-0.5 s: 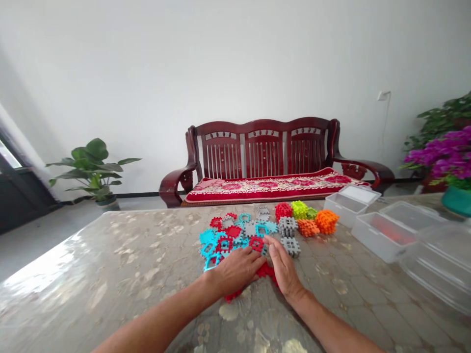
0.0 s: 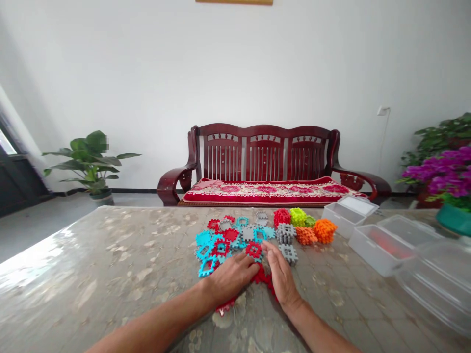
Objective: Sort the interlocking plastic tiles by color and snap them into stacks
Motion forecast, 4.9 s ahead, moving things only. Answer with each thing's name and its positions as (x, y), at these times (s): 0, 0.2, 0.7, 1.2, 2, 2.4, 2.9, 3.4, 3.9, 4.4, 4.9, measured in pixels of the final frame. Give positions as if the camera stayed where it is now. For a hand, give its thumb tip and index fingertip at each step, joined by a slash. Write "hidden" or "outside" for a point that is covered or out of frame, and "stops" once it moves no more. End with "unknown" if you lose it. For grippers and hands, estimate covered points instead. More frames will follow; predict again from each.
red square tile: (230, 235) (230, 235) (230, 235) (230, 235) (230, 235) (230, 235) (230, 235) (232, 236) (248, 236) (249, 241) (275, 209)
left hand: (253, 275)/(253, 276) (251, 261)/(254, 262) (256, 223)/(257, 219) (264, 228)/(265, 222) unknown
right hand: (271, 251)/(263, 244) (272, 251)/(264, 243) (273, 252)/(265, 244) (268, 254)/(260, 245) (267, 253)/(260, 245) (264, 255)/(257, 249) (244, 255)/(237, 253) (233, 239)/(236, 223) (255, 238)/(247, 234) (252, 248)/(246, 231) (278, 215)/(274, 199)

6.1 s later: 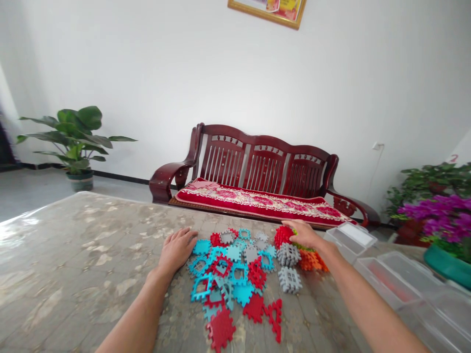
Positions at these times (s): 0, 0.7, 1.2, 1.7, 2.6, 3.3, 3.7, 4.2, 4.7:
red square window tile: (222, 265) (222, 265) (222, 265) (222, 265) (222, 265) (221, 266) (224, 263) (229, 257) (231, 255)
right hand: (293, 238)/(282, 222) (293, 243)/(277, 219) (293, 243)/(274, 220) (292, 241)/(277, 230) (289, 242)/(275, 226) (230, 274)/(217, 253) (229, 273)/(218, 250) (235, 269)/(229, 250) (235, 265)/(228, 236)

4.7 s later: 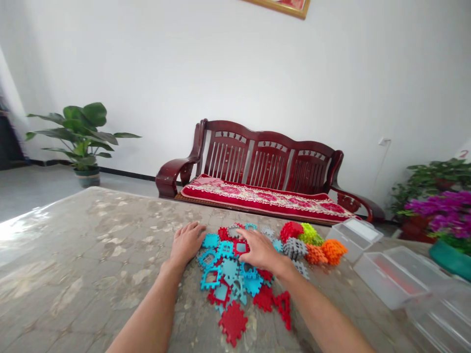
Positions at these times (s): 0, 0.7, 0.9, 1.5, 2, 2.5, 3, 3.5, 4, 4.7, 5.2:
red square window tile: (241, 248) (292, 228) stops
red square cutout tile: (265, 266) (265, 266) (265, 266) (265, 266) (265, 266) (265, 266) (265, 266) (264, 268) (264, 268) (267, 272) (281, 246)
right hand: (243, 258)/(236, 230) (299, 235)/(291, 213) (300, 236)/(291, 215) (300, 235)/(289, 215) (297, 236)/(288, 215) (298, 224)/(290, 212) (284, 243)/(275, 234) (274, 267)/(257, 260) (270, 268)/(266, 261) (276, 284)/(265, 258) (287, 256)/(275, 235)

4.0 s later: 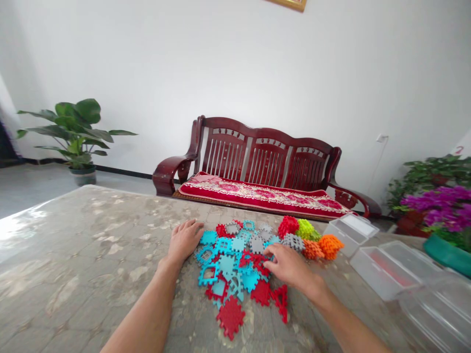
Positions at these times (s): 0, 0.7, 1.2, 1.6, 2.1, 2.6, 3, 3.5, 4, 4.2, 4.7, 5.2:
red square cutout tile: (261, 264) (264, 267) (278, 241) (283, 232) (290, 220) (290, 220) (290, 220) hidden hidden hidden hidden hidden
solid red square tile: (262, 292) (262, 292) (262, 292) (262, 292) (262, 292) (261, 289) (263, 288) (289, 222) stops
left hand: (201, 229)/(203, 225) (201, 230)/(203, 225) (201, 229)/(203, 225) (201, 229)/(203, 225) (201, 230)/(203, 225) (201, 230)/(203, 226) (201, 229)/(203, 226) (201, 229)/(203, 226) (201, 229)/(203, 225) (201, 229)/(203, 225) (200, 231)/(202, 227) (199, 251)/(200, 241)
right hand: (267, 264)/(263, 257) (273, 279)/(262, 254) (283, 251)/(272, 231) unknown

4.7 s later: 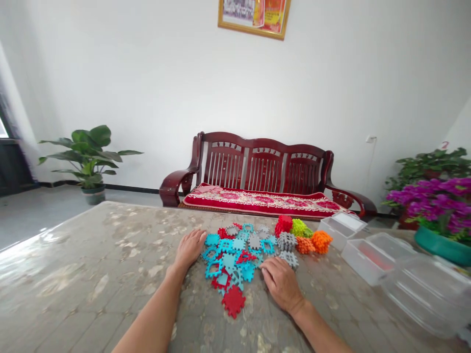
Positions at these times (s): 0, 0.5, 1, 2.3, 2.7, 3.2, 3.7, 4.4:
left hand: (205, 235)/(206, 232) (204, 251)/(204, 244) (204, 252)/(204, 243) (203, 252)/(207, 250) (203, 248)/(205, 242) stops
right hand: (264, 268)/(259, 270) (264, 267)/(261, 273) (264, 266)/(262, 273) (263, 270)/(259, 275) (263, 270)/(259, 273) (243, 243)/(235, 232) (237, 238)/(229, 230) (237, 233)/(231, 233)

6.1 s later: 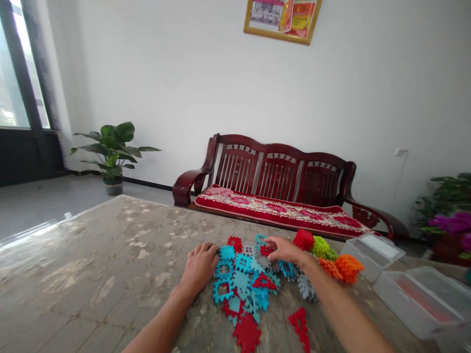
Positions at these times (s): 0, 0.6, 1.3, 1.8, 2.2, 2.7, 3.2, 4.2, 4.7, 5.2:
red perforated tile: (268, 250) (303, 228) (305, 235) (305, 235) (305, 235) (305, 235) (305, 235) hidden hidden hidden
red toothed tile: (235, 243) (235, 243) (235, 243) (233, 241) (234, 240) (266, 253) (265, 252) (306, 232) stops
right hand: (269, 261)/(262, 242) (302, 236)/(299, 217) (280, 236)/(273, 227) (237, 251)/(230, 237) (237, 248)/(233, 239) (271, 259)/(263, 251) (270, 260)/(260, 244) (307, 235)/(306, 221) (282, 254)/(276, 241) (271, 270)/(263, 265)

